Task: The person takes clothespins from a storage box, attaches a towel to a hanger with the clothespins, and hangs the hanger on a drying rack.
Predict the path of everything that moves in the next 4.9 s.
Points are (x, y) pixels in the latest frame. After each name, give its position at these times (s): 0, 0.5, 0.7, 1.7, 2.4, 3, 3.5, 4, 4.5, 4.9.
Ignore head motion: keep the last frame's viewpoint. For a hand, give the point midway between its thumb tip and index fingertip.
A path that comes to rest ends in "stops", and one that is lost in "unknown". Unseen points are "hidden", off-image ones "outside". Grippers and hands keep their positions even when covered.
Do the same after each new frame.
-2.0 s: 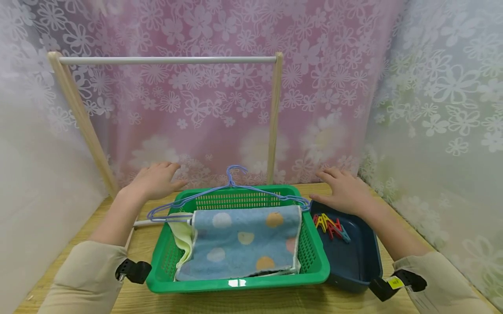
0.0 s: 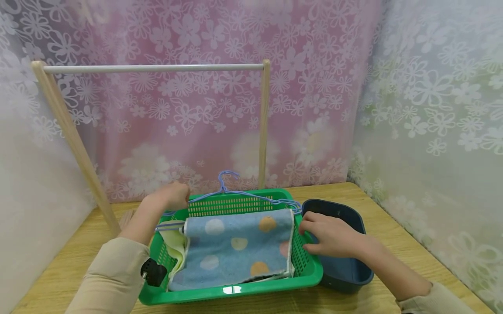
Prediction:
blue wire hanger: (223, 191) (223, 191) (224, 191) (223, 189) (223, 186) (222, 173) (223, 167) (224, 166) (224, 164) (208, 142)
blue polka-dot towel: (238, 247) (238, 247) (238, 247) (238, 248) (238, 247) (239, 247) (239, 246) (239, 245) (239, 244) (237, 234)
left hand: (190, 204) (182, 207) (181, 212) (176, 201) (174, 202) (172, 195) (172, 190) (171, 188) (168, 185) (151, 174)

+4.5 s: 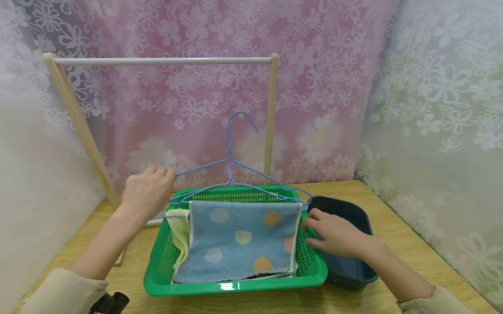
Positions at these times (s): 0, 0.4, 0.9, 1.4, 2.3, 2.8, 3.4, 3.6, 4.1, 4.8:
blue wire hanger: (229, 160) (214, 137) (203, 128) (205, 125) (208, 130) (210, 133) stops
blue polka-dot towel: (243, 239) (241, 230) (236, 225) (237, 222) (238, 225) stops
left hand: (174, 179) (158, 168) (144, 160) (144, 158) (146, 163) (148, 164) stops
right hand: (309, 236) (309, 235) (310, 236) (321, 224) (333, 209) (333, 215) (336, 222) (338, 225) stops

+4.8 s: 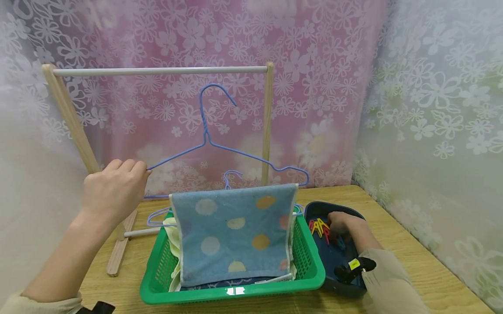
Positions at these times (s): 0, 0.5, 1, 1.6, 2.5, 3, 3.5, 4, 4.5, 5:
red clothespin: hidden hidden (326, 220) (325, 209) (329, 192) (333, 182) (328, 166) (316, 157) (279, 167) (231, 185)
left hand: (146, 174) (147, 175) (149, 175) (148, 176) (150, 176) (152, 174) (156, 172) stops
right hand: (333, 232) (334, 232) (331, 228) (329, 213) (332, 190) (333, 179) (331, 168) (321, 158) (286, 170) (238, 187)

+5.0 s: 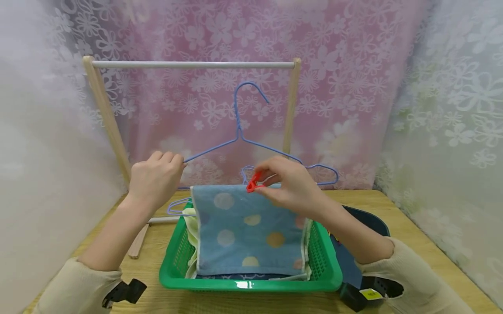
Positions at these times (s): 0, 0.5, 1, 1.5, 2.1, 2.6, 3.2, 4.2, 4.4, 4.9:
red clothespin: (254, 181) (227, 181) (212, 177) (208, 181) (202, 186) hidden hidden (196, 180) (197, 187) (196, 188)
right hand: (260, 184) (231, 183) (214, 179) (209, 183) (204, 186) (201, 188) (201, 190) (204, 188) (206, 192) (231, 187)

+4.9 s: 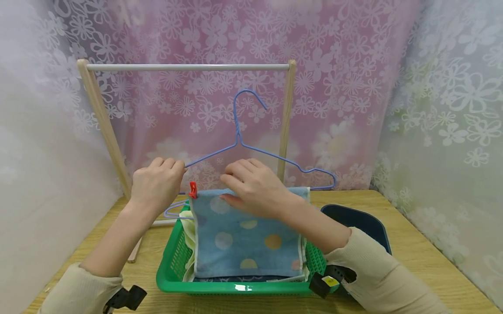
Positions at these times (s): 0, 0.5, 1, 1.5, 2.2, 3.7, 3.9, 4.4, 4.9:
right hand: (227, 189) (265, 184) (293, 175) (321, 162) (349, 168) (336, 211) (335, 213) (334, 213) (328, 222)

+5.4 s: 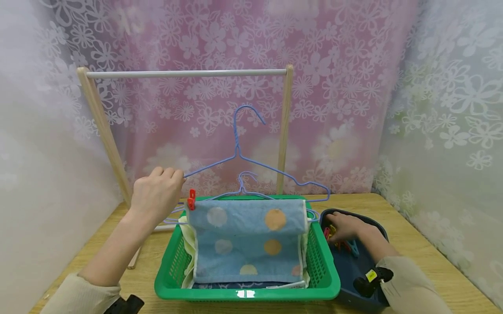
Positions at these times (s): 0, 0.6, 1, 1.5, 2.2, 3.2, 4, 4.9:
yellow clothespin: (332, 229) (332, 231) (332, 231) (332, 230) (334, 230) (332, 227) (342, 211) (344, 190)
right hand: (329, 233) (329, 234) (331, 235) (333, 232) (337, 232) (334, 229) (345, 211) (352, 193)

